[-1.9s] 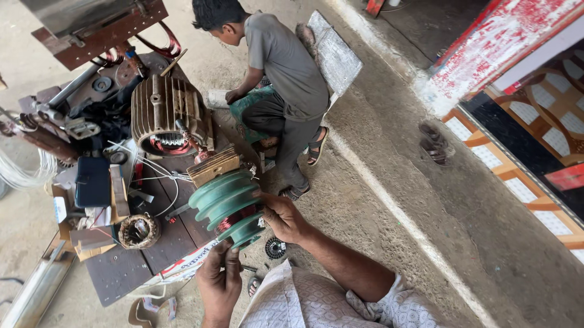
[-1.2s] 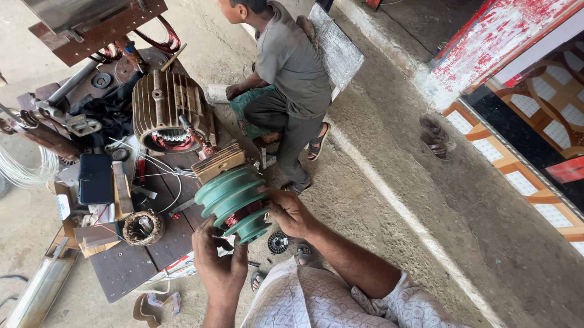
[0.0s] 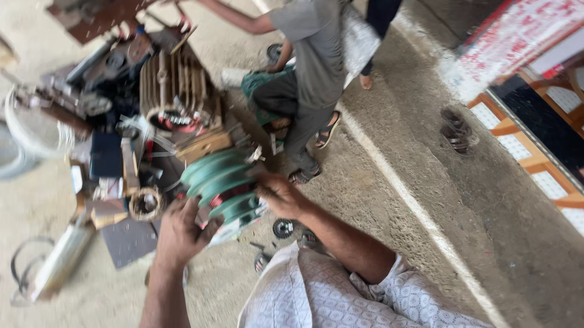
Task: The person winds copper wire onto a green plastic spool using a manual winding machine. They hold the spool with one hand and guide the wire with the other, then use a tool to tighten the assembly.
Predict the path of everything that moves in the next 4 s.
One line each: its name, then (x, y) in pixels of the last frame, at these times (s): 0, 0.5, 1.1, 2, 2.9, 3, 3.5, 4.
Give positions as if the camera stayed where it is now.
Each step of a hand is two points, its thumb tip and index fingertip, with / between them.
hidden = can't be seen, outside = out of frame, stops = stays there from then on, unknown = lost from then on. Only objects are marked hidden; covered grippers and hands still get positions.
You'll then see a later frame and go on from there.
green stepped spool with copper wire: (220, 187) (222, 185) (233, 179) (233, 180) (223, 184) (218, 186) (236, 179) (231, 182)
plywood winding arm with holes: (203, 148) (207, 149) (215, 150) (215, 148) (221, 138) (208, 145) (215, 139) (217, 139)
left hand: (218, 217)/(205, 200) (207, 232)/(211, 232) (227, 213)/(230, 213) (220, 210)/(205, 195) (223, 215)/(216, 200) (221, 209)/(214, 201) (253, 191)/(223, 180) (270, 209)/(248, 204)
right hand: (257, 190)/(245, 191) (254, 195)/(243, 190) (251, 193)/(242, 189) (256, 192)/(247, 188) (255, 189)/(248, 187) (253, 189)/(243, 188) (270, 183)/(263, 181) (265, 184)/(254, 186)

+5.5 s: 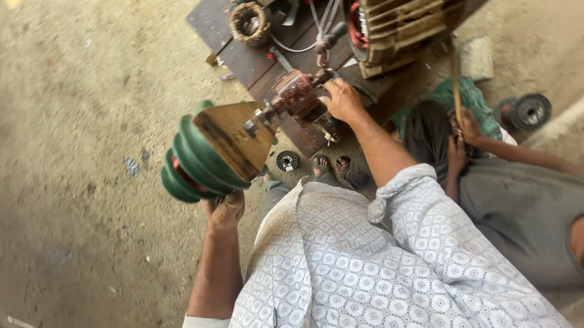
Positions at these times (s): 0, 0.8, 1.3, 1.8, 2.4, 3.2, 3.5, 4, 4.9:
green stepped spool with copper wire: (196, 166) (194, 161) (195, 160) (199, 154) (188, 149) (179, 142) (184, 148) (185, 147) (194, 147)
plywood winding arm with holes: (237, 137) (230, 134) (229, 130) (231, 124) (219, 111) (209, 106) (216, 111) stops
steel wrench: hidden (337, 75) (383, 74) (273, 161) (240, 152) (299, 107) (311, 166) (193, 148) (258, 113)
left hand: (234, 198)/(225, 166) (232, 197)/(222, 169) (239, 192)/(218, 160) (238, 192)/(222, 164) (231, 183)/(222, 162) (210, 170)/(214, 156) (222, 178)/(220, 161) (222, 179)/(221, 162) (225, 168)/(209, 138)
right hand: (319, 96)/(323, 84) (319, 84)/(325, 83) (394, 83)/(397, 76) (304, 171)/(311, 164) (254, 191)/(257, 184) (301, 122)/(311, 121) (323, 134)/(340, 122) (187, 136)/(202, 132) (281, 124)/(292, 130)

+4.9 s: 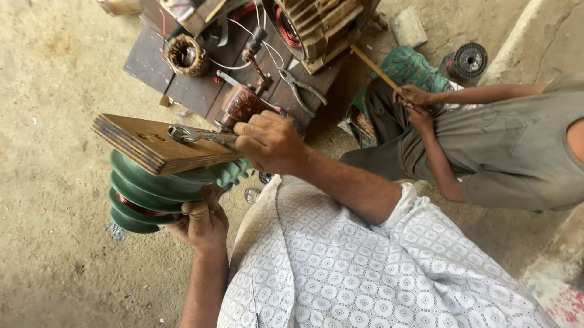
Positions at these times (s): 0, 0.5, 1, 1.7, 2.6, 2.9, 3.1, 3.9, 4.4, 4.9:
green stepped spool with copper wire: (153, 191) (149, 199) (150, 196) (173, 182) (173, 185) (166, 184) (171, 187) (160, 199) stops
plywood winding arm with holes: (164, 146) (166, 149) (173, 148) (194, 136) (207, 134) (201, 139) (203, 146) (198, 166) (193, 167) (193, 163)
steel wrench: (210, 138) (325, 75) (273, 95) (273, 95) (273, 95) (273, 95) (273, 95) (273, 95) (273, 95) hidden
small metal nut: (180, 133) (180, 133) (180, 133) hidden hidden hidden (188, 149) stops
left hand: (192, 203)/(168, 178) (198, 213)/(178, 198) (205, 208)/(172, 190) (219, 206)/(208, 189) (220, 211)/(208, 190) (218, 211)/(196, 189) (221, 212)/(200, 190) (219, 215)/(188, 189) (216, 217)/(196, 193) (216, 214)/(198, 191)
right hand: (236, 141)/(248, 143) (321, 96)/(326, 91) (294, 64)/(295, 64) (173, 152)/(194, 159) (189, 168)/(174, 159) (174, 139)/(182, 150) (187, 156)/(177, 153) (192, 154)/(178, 144) (200, 153)/(185, 146) (197, 154)/(176, 144)

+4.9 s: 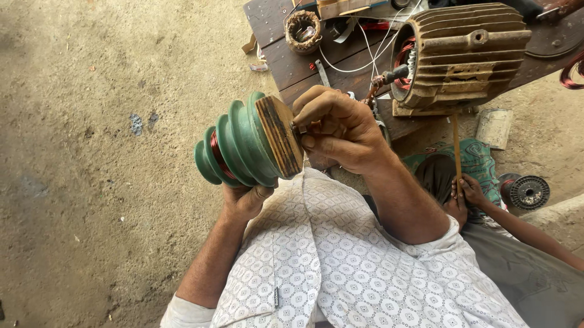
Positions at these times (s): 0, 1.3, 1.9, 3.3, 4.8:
green stepped spool with copper wire: (236, 142) (233, 140) (223, 134) (219, 124) (149, 147)
plywood winding arm with holes: (280, 136) (273, 123) (270, 108) (267, 103) (278, 102)
small metal nut: (300, 128) (296, 122) (298, 112) hidden hidden
left hand: (270, 189)/(265, 159) (265, 181)/(259, 155) (240, 179)/(234, 148) (223, 162)/(246, 156) (171, 164)/(186, 170)
right hand: (306, 141)/(301, 124) (298, 134)/(288, 102) (297, 130)/(287, 104) (369, 111)/(375, 112) (305, 77)/(291, 62)

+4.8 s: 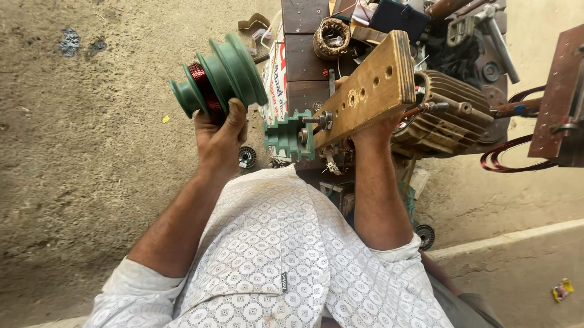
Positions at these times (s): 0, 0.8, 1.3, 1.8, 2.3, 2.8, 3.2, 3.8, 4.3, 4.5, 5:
green stepped spool with copper wire: (221, 78) (333, 93) (345, 90) (332, 93) (330, 103) (331, 105) (308, 105) (311, 104) (332, 115) (337, 123) (316, 111)
plywood winding arm with holes: (365, 91) (397, 79) (389, 89) (393, 80) (396, 96) (396, 95) (353, 98) (355, 103) (381, 108) (382, 113) (361, 104)
left hand: (240, 106)/(244, 119) (339, 135)/(339, 128) (351, 126)/(349, 124) (340, 134)/(336, 134) (336, 148)/(341, 126) (336, 151)/(339, 117) (320, 147)/(314, 115) (328, 149)/(317, 102) (352, 155)/(338, 104) (352, 159)/(342, 147) (323, 156)/(318, 151)
right hand: (396, 80)/(378, 62) (397, 80)/(400, 66) (409, 96)/(408, 77) (405, 108)/(384, 111) (405, 115)/(388, 117) (390, 124)/(389, 107) (401, 123)/(394, 104) (459, 139)/(473, 127) (427, 159)/(410, 153) (442, 152)/(429, 133) (423, 131)/(423, 115)

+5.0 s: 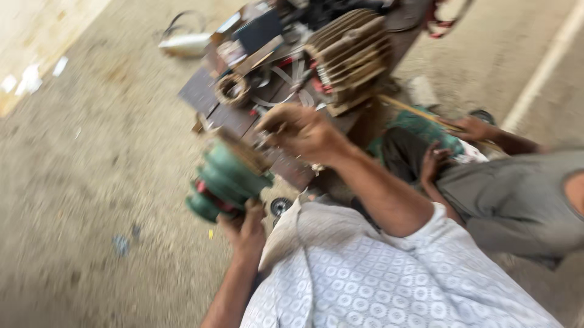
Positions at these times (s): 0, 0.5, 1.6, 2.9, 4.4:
green stepped spool with copper wire: (222, 182) (221, 181) (216, 193) (225, 192) (219, 189)
plywood winding arm with holes: (242, 150) (243, 153) (239, 163) stops
left hand: (256, 201)/(251, 200) (254, 201)/(248, 194) (252, 202)/(241, 195) (261, 207)/(241, 187) (255, 202)/(245, 191)
right hand: (270, 142)/(262, 132) (264, 148)/(254, 135) (265, 146)/(257, 138) (267, 151)/(258, 147) (262, 148)/(250, 137)

